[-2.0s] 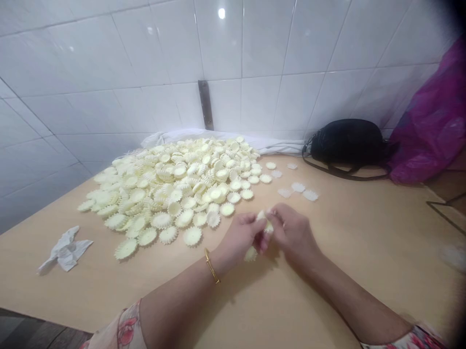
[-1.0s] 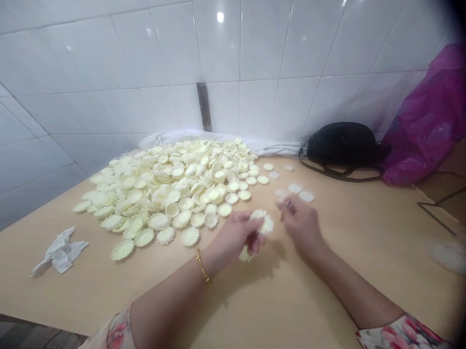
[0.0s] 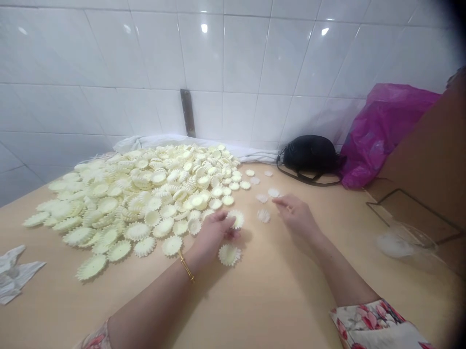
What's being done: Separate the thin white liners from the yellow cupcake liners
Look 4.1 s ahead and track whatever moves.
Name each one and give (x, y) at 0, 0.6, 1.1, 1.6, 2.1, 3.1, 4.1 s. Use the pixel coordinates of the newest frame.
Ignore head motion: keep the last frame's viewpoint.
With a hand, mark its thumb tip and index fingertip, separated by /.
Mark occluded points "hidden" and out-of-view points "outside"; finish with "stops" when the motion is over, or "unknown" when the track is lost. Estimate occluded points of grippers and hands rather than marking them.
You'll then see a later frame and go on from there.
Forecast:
small stack of yellow cupcake liners: (236, 219) (238, 222) (237, 228) (243, 215) (248, 220) (246, 224) (237, 222)
left hand: (240, 217)/(236, 222) (240, 214)/(235, 228) (235, 207)/(236, 233) (245, 220)/(243, 222) (251, 229)/(247, 228) (247, 225)/(241, 225) (241, 219)/(233, 227)
right hand: (277, 204)/(269, 203) (254, 210)/(244, 216) (239, 226)/(242, 230) (246, 215)/(249, 218) (254, 208)/(250, 226) (252, 210)/(255, 225) (266, 212)/(266, 213)

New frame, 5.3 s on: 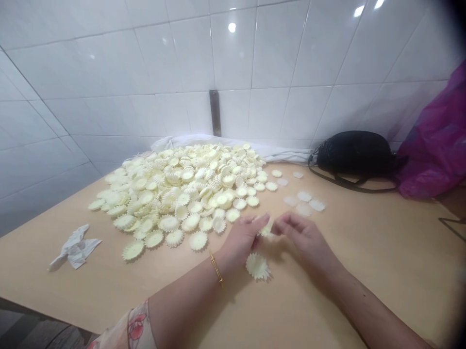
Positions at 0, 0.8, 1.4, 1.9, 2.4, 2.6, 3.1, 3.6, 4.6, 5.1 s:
small stack of yellow cupcake liners: (266, 229) (271, 223) (274, 227) (274, 227) (268, 224) (263, 223) (270, 230) (272, 231) (279, 230) (262, 226)
thin white liner: hidden hidden hidden (303, 212) (317, 217) stops
left hand: (269, 215)/(262, 230) (271, 221)/(268, 231) (277, 230)/(270, 237) (276, 227)/(267, 232) (268, 221)/(258, 231) (269, 221)/(261, 232) (275, 222)/(267, 236) (272, 219)/(269, 236) (279, 228)/(269, 238) (269, 221)/(260, 225)
right hand: (276, 221)/(276, 230) (282, 218)/(283, 227) (277, 222)/(276, 234) (308, 201)/(311, 216) (321, 211)/(310, 209) (311, 207)/(302, 206) (275, 227)/(271, 228) (276, 228)/(275, 235) (279, 220)/(279, 234) (296, 210)/(303, 219)

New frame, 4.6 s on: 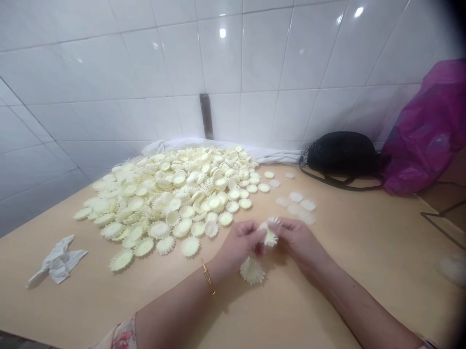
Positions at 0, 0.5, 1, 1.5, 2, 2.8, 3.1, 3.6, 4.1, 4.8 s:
small stack of yellow cupcake liners: (269, 233) (255, 229) (262, 240) (258, 243) (253, 243) (246, 242) (249, 241) (252, 242) (249, 242) (252, 244)
thin white liner: hidden (287, 220) (285, 227) (268, 238) (271, 226) (258, 230) (261, 226) (260, 227) (258, 223) hidden
left hand: (269, 230)/(260, 241) (260, 223)/(252, 229) (266, 234)/(262, 231) (268, 234)/(262, 234) (254, 234)/(253, 238) (256, 225)/(252, 230) (261, 227)/(256, 233) (257, 227)/(253, 232) (255, 222)/(252, 228) (246, 213)/(245, 222)
right hand: (269, 223)/(269, 237) (285, 212)/(293, 220) (277, 214)/(288, 230) (265, 226)/(267, 241) (271, 226)/(281, 236) (267, 230)/(264, 237) (270, 227)/(269, 234) (286, 219)/(282, 224) (288, 224)/(271, 220) (282, 226)/(269, 221)

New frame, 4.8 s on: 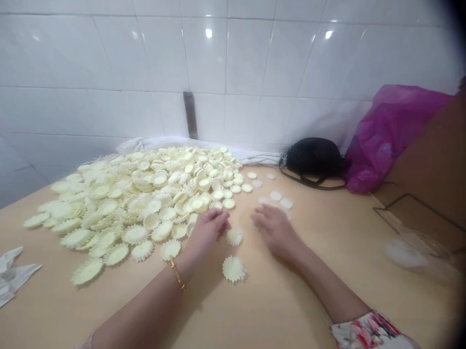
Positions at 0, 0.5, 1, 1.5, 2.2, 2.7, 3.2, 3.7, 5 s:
small stack of yellow cupcake liners: (234, 237) (234, 237) (234, 237) (244, 237) (231, 235) (238, 228) (244, 236) (243, 227) (245, 229)
left hand: (229, 214)/(228, 223) (226, 214)/(225, 222) (234, 221)/(233, 228) (250, 231)/(245, 241) (240, 224)/(233, 237) (244, 228)/(243, 232) (247, 235)/(242, 235) (251, 232)/(245, 229) (249, 234)/(243, 236)
right hand: (263, 225)/(252, 221) (240, 234)/(234, 226) (244, 234)/(243, 233) (251, 223)/(247, 229) (240, 236)/(235, 232) (248, 225)/(251, 232) (253, 219)/(254, 235) (251, 220)/(252, 233) (256, 214)/(246, 218)

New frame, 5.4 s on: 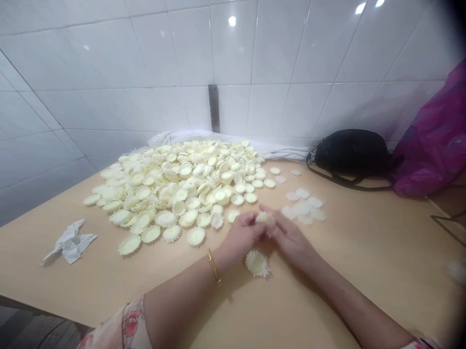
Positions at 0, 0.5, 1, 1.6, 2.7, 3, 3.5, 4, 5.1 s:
small stack of yellow cupcake liners: (265, 220) (257, 212) (258, 214) (256, 219) (255, 234) (252, 231) hidden hidden (243, 218)
thin white liner: hidden (271, 220) (275, 218) (280, 216) (270, 225) (265, 221) (262, 219) (265, 239) (265, 239)
left hand: (272, 227)/(270, 223) (265, 215)/(266, 218) (260, 216)/(255, 218) (257, 213)/(255, 214) (268, 225)/(261, 227) (262, 220)/(255, 223) (263, 220)/(255, 224) (263, 213)/(256, 220) (252, 213)/(245, 208)
right hand: (266, 223)/(259, 209) (273, 223)/(266, 224) (273, 227)/(266, 233) (288, 204)/(289, 217) (269, 221)/(281, 232) (272, 217)/(278, 227) (297, 211)/(294, 215) (271, 220)/(264, 206) (280, 175)/(282, 173)

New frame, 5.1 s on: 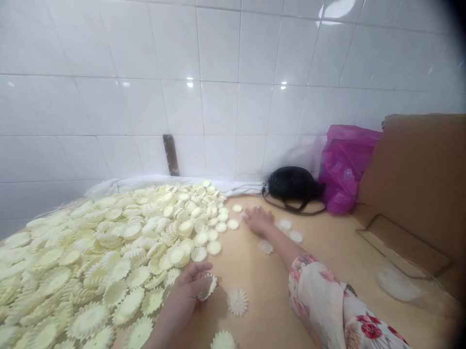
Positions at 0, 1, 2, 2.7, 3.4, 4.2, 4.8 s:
small stack of yellow cupcake liners: (208, 285) (218, 282) (234, 284) (241, 289) (234, 285) (237, 308) (237, 308)
thin white liner: (266, 246) (263, 254) (259, 261) (259, 261) (259, 261) (259, 261) hidden
thin white liner: hidden hidden hidden hidden hidden (230, 289) (250, 274)
left hand: (217, 277)/(211, 268) (222, 286)/(219, 272) (236, 290)/(229, 295) (237, 292)/(233, 291) (229, 288)/(223, 291) (230, 288)/(225, 291) (233, 299)/(232, 304)
right hand: (245, 215)/(247, 211) (266, 243)/(263, 230) (232, 275)/(241, 292) (231, 281)/(247, 292) unknown

